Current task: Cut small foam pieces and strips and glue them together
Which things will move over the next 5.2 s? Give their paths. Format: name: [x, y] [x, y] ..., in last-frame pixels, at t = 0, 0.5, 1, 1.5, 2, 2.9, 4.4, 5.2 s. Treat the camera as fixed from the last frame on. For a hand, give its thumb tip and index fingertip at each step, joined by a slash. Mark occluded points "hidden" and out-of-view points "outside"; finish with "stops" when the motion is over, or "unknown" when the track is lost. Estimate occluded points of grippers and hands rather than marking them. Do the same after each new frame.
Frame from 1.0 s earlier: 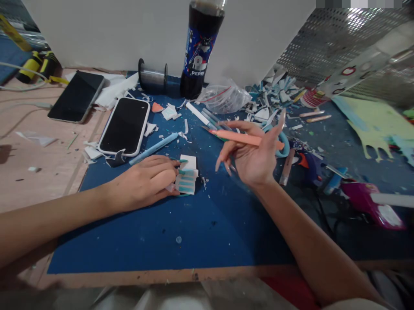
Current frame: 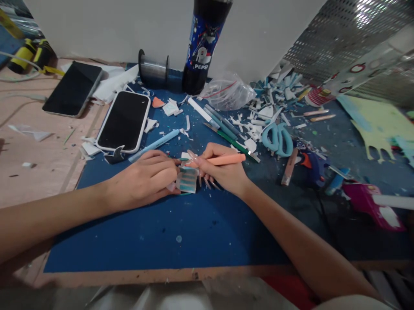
orange marker pen: [219, 161] [218, 161] [218, 161] [219, 161] [220, 161] [223, 160] [235, 151] [228, 157]
white foam piece with blue stripes: [188, 180] [188, 179] [187, 179] [187, 179] [187, 179] [187, 179] [186, 178] [183, 170]
small white foam square: [187, 158] [187, 158] [187, 158] [187, 158] [187, 158] [187, 158] [187, 158] [194, 163]
left hand: [179, 185]/[168, 187] [178, 185]/[169, 186] [179, 185]/[169, 186] [177, 186]/[169, 186] [178, 185]/[169, 187] [177, 185]/[167, 187] [179, 191]/[171, 186] [179, 187]/[162, 169]
right hand: [194, 158]/[205, 168] [194, 157]/[206, 168] [194, 158]/[209, 168] [194, 158]/[210, 168] [196, 158]/[212, 167] [199, 157]/[216, 167] [215, 146]/[209, 142] [210, 178]/[215, 157]

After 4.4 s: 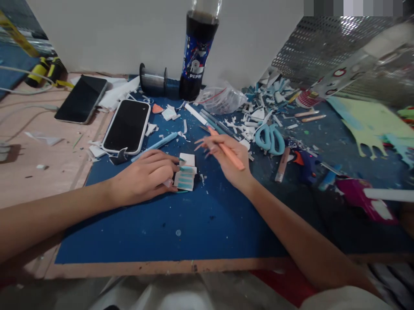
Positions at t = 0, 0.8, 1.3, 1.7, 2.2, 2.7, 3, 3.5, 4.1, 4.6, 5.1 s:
orange marker pen: [226, 149] [221, 154] [239, 147] [249, 149] [221, 154] [214, 156] [213, 157] [212, 157] [212, 154] stops
white foam piece with blue stripes: [185, 177] [181, 170] [164, 114] stops
small white foam square: [187, 159] [191, 162] [195, 165] stops
left hand: [178, 187]/[170, 182] [177, 183]/[161, 165] [189, 174]/[188, 161] [186, 175]/[177, 162] [178, 182]/[171, 165] [178, 186]/[172, 162] [178, 185]/[175, 161] [178, 182]/[175, 159] stops
right hand: [208, 145]/[204, 142] [205, 175]/[209, 155] [216, 160]/[221, 145] [239, 132]/[225, 142] [201, 154]/[209, 163] [193, 157]/[205, 166] [192, 158]/[204, 166] [191, 158]/[204, 166] [191, 157]/[204, 166] [189, 157]/[202, 163] [188, 155]/[201, 162]

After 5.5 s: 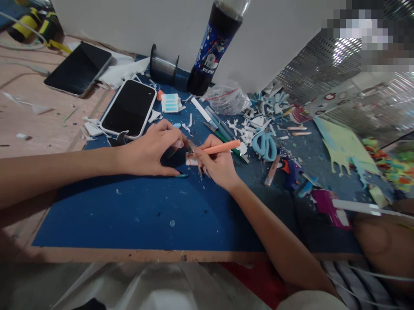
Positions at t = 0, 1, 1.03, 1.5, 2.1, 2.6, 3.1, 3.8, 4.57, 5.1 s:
orange marker pen: [217, 149] [220, 150] [220, 150] [221, 151] [221, 150] [223, 149] [226, 147] [227, 149] [226, 150] [229, 149]
left hand: [179, 173]/[179, 150] [178, 165]/[181, 149] stops
right hand: [194, 148]/[204, 155] [198, 148]/[210, 158] [198, 148]/[210, 158] [200, 148]/[213, 159] [200, 148]/[212, 160] [203, 147]/[212, 158] [206, 143]/[218, 157] [207, 143]/[220, 158] [205, 147]/[217, 160] [207, 147]/[220, 161]

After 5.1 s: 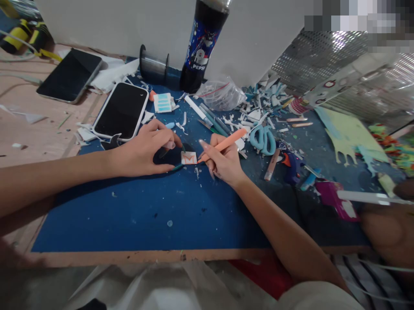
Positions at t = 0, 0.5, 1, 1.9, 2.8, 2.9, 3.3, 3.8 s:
orange marker pen: [223, 146] [214, 148] stops
right hand: [200, 144]/[214, 158] [193, 146]/[203, 155] [192, 148]/[204, 156] [193, 148]/[208, 159] [194, 146]/[208, 157] [194, 146]/[208, 157] [193, 147]/[204, 157] [193, 149]/[207, 158]

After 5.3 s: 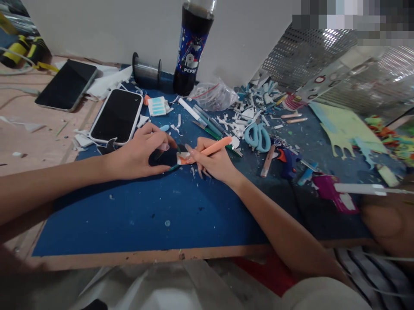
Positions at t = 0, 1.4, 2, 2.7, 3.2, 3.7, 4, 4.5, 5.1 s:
orange marker pen: [210, 150] [213, 147] [211, 148] [217, 144] [214, 145] [215, 144] stops
right hand: [190, 148]/[203, 160] [191, 144]/[206, 157] [190, 147]/[206, 159] [197, 138]/[210, 152] [192, 141]/[206, 154] [194, 139]/[207, 153] stops

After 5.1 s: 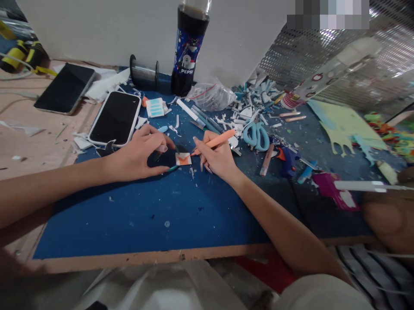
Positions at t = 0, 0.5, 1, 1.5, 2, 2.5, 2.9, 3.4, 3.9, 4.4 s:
orange marker pen: [214, 142] [212, 144] [216, 142] [205, 147] [200, 148] [202, 148] [207, 148] [202, 149] [205, 149] [202, 150]
left hand: [166, 165]/[158, 154] [166, 165]/[157, 154] [166, 165]/[157, 154] [167, 165]/[157, 154] [167, 164]/[165, 152] [167, 165]/[166, 151] [167, 165]/[164, 153] stops
right hand: [194, 138]/[208, 152] [191, 142]/[204, 153] [195, 138]/[209, 152] [185, 147]/[196, 152] [181, 147]/[194, 155] [182, 147]/[196, 156] [185, 146]/[201, 155] [182, 147]/[194, 156] [184, 146]/[200, 156] [182, 147]/[195, 158]

